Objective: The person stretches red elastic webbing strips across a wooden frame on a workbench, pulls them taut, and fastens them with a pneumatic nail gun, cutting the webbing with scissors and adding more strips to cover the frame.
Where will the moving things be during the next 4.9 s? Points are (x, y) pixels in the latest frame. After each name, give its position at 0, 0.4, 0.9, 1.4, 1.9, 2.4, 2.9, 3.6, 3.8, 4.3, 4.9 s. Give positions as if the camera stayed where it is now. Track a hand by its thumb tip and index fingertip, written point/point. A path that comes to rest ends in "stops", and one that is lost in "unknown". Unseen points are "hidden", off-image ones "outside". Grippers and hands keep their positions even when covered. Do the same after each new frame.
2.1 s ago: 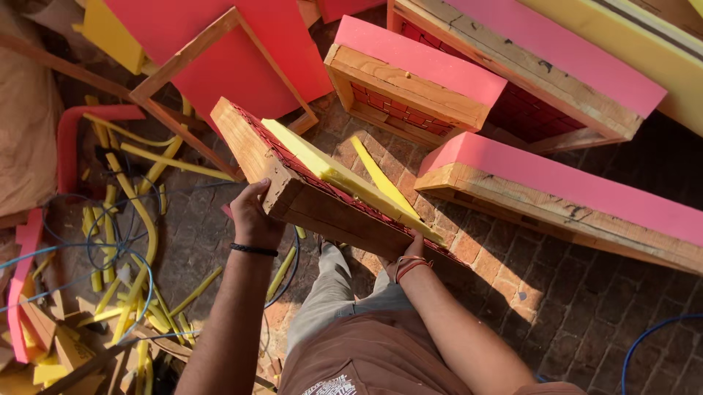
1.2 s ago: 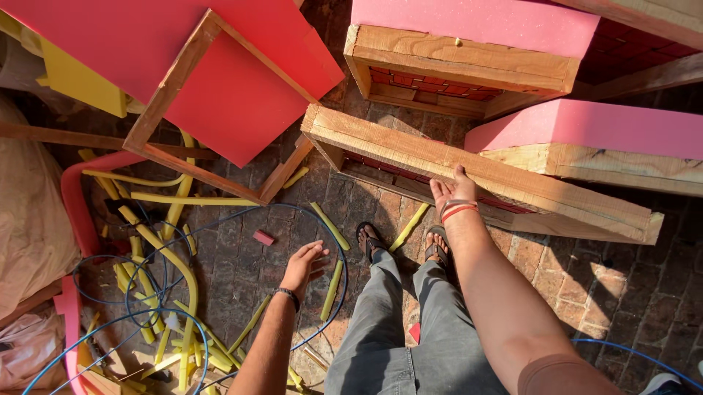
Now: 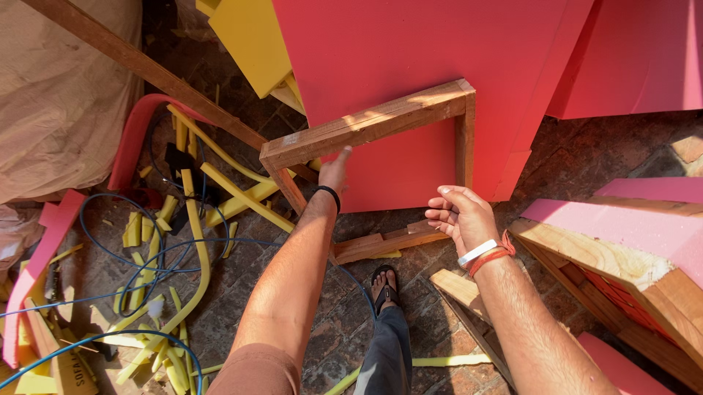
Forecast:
bare square wooden frame: (371, 170) (377, 174) (401, 258) outside outside outside stops
left hand: (349, 143)/(340, 160) (308, 142)/(314, 156) (322, 283)/(332, 279) outside outside outside outside outside outside outside outside
right hand: (447, 188)/(442, 192) (457, 201)/(450, 204) (483, 214)/(475, 223) outside outside outside outside outside outside outside outside

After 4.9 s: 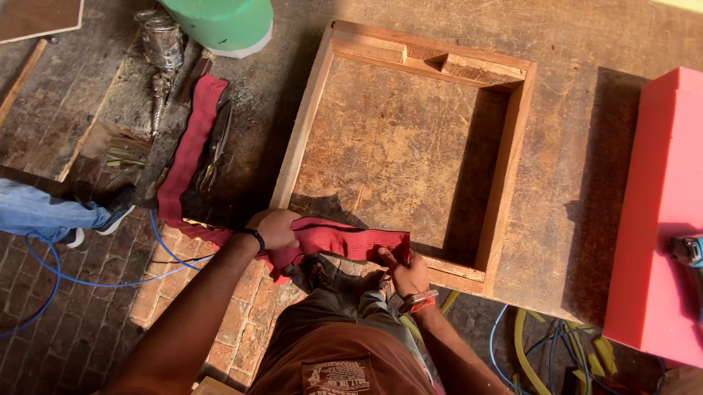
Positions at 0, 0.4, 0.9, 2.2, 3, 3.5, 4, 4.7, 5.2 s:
bare square wooden frame: (404, 156) (404, 156) (407, 162) (389, 117) (365, 158) stops
red elastic webbing strip: (335, 239) (366, 242) (319, 232) (287, 239) (355, 181) (369, 251) (374, 180) (360, 164) (368, 138)
left hand: (296, 246)/(298, 222) (351, 265)/(334, 218) (335, 249)/(331, 247) (274, 251)/(282, 246) (293, 220)/(301, 198) (296, 283)/(301, 268) (274, 241)/(283, 237) (263, 170)/(268, 174) (321, 80)/(324, 66)
right hand: (386, 248)/(390, 254) (393, 230)/(392, 233) (455, 295)/(445, 247) (370, 210)/(387, 185) (317, 210)/(318, 200) (424, 145)/(415, 142) unknown

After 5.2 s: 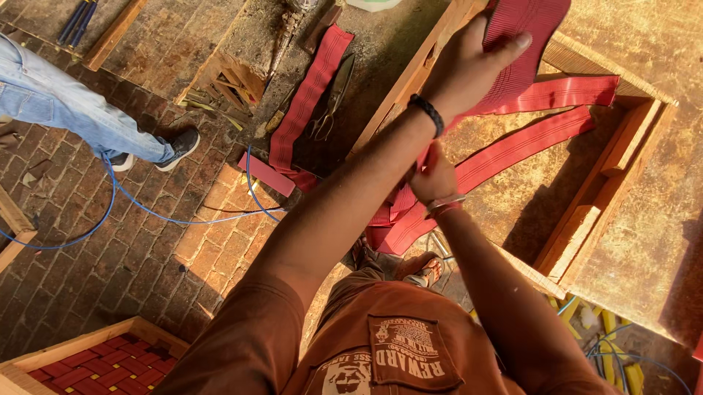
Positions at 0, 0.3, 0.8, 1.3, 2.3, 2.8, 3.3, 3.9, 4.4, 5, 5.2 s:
red elastic webbing strip: (494, 121) (459, 168) (463, 162) (461, 182) (465, 177) (566, 163) (509, 134) (456, 145) (530, 124) (513, 133) (520, 132)
left hand: (517, 46)/(505, 34) (439, 200)/(418, 169) (260, 216)/(233, 211) (375, 196)/(380, 185) (362, 203)/(360, 186) (381, 211)/(387, 201) (440, 218)/(424, 176) (431, 168)/(430, 173) (435, 230)/(430, 223) (453, 250)/(453, 239) (443, 246)/(432, 198)
right hand: (405, 167)/(426, 146) (495, 134)/(494, 137) (580, 85)/(567, 87) (523, 122)/(504, 115) (511, 139)/(482, 134) outside/(677, 97) (593, 104)/(576, 81) (460, 176)/(466, 172) (671, 30)/(629, 33) (597, 85)/(586, 70) (594, 84)/(588, 66)

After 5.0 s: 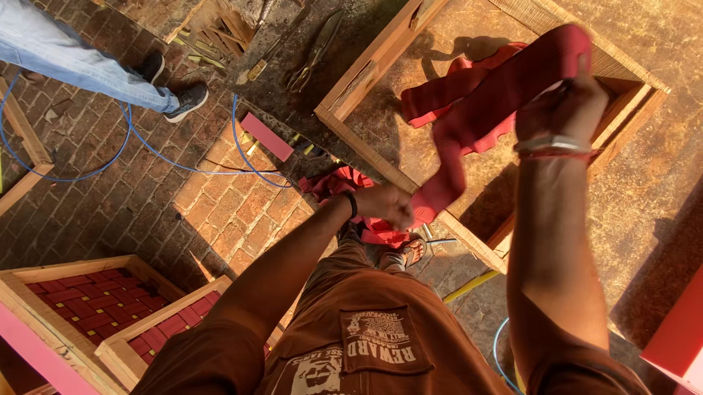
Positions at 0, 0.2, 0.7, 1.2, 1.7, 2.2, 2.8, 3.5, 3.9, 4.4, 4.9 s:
red elastic webbing strip: (483, 110) (488, 107) (446, 138) (474, 154) (477, 192) (396, 148) (413, 192) (432, 210) (403, 192) (473, 129) (473, 129)
left hand: (415, 221)/(421, 213) (410, 219)/(408, 172) (399, 125)/(415, 128) (360, 236)/(375, 233) (349, 292)/(358, 278) (296, 199)/(317, 189) (249, 269)/(266, 260) (281, 248)/(286, 249) (229, 214)/(229, 214) (277, 252)/(278, 246) (331, 253)/(333, 250)
right hand: (566, 64)/(558, 47) (562, 62)/(557, 42) (447, 180)/(419, 162) (480, 190)/(444, 157) (503, 230)/(495, 214) (325, 252)/(319, 235) (403, 231)/(379, 203) (253, 287)/(257, 272) (363, 269)/(360, 261) (370, 286)/(375, 285) (377, 246)/(381, 246)

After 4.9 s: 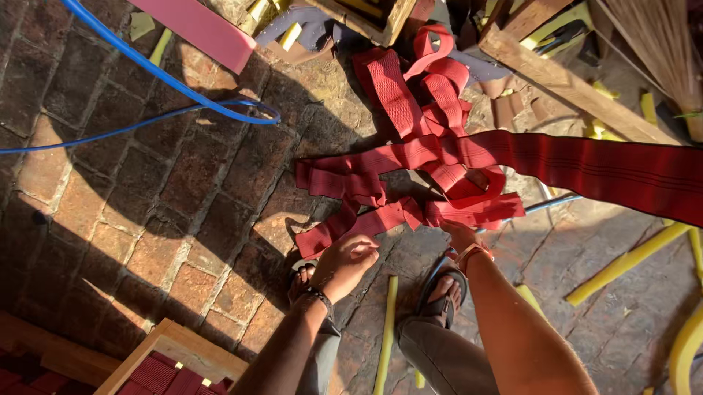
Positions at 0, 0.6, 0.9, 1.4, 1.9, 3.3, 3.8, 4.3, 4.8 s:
red elastic webbing strip: (538, 159) (538, 159) (538, 159) (538, 159) (538, 159) outside outside outside outside
red elastic webbing strip: (461, 197) (497, 215) hidden hidden hidden hidden hidden hidden hidden
left hand: (374, 255)/(373, 247) (392, 318)/(392, 301) outside unknown
right hand: (441, 220)/(442, 216) (516, 246)/(522, 249) outside unknown

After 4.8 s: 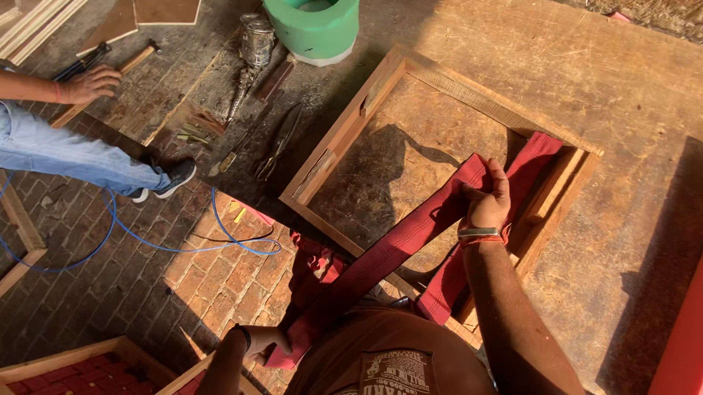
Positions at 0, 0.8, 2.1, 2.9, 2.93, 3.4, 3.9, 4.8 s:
red elastic webbing strip: (390, 250) (425, 216) (477, 164) stops
red elastic webbing strip: (505, 208) (505, 208) (535, 229) (548, 210) (547, 211) (521, 221) (510, 226) (503, 226)
blue pneumatic nail gun: outside outside (593, 267) (605, 272) (605, 272) (588, 277) (621, 191) (594, 173)
left hand: (289, 345)/(291, 347) (407, 220)/(410, 200) (530, 174)/(533, 165) (543, 180)/(543, 176) (543, 176)/(542, 175) (543, 166)/(545, 167) (546, 166)/(544, 165) (543, 163)/(550, 154)
right hand: (474, 189)/(493, 158) (511, 257)/(515, 250) (558, 258)/(595, 259) (552, 191)/(567, 187) (553, 193)/(576, 187) (550, 286)/(598, 275) (588, 207)/(598, 209) (568, 189)/(572, 193)

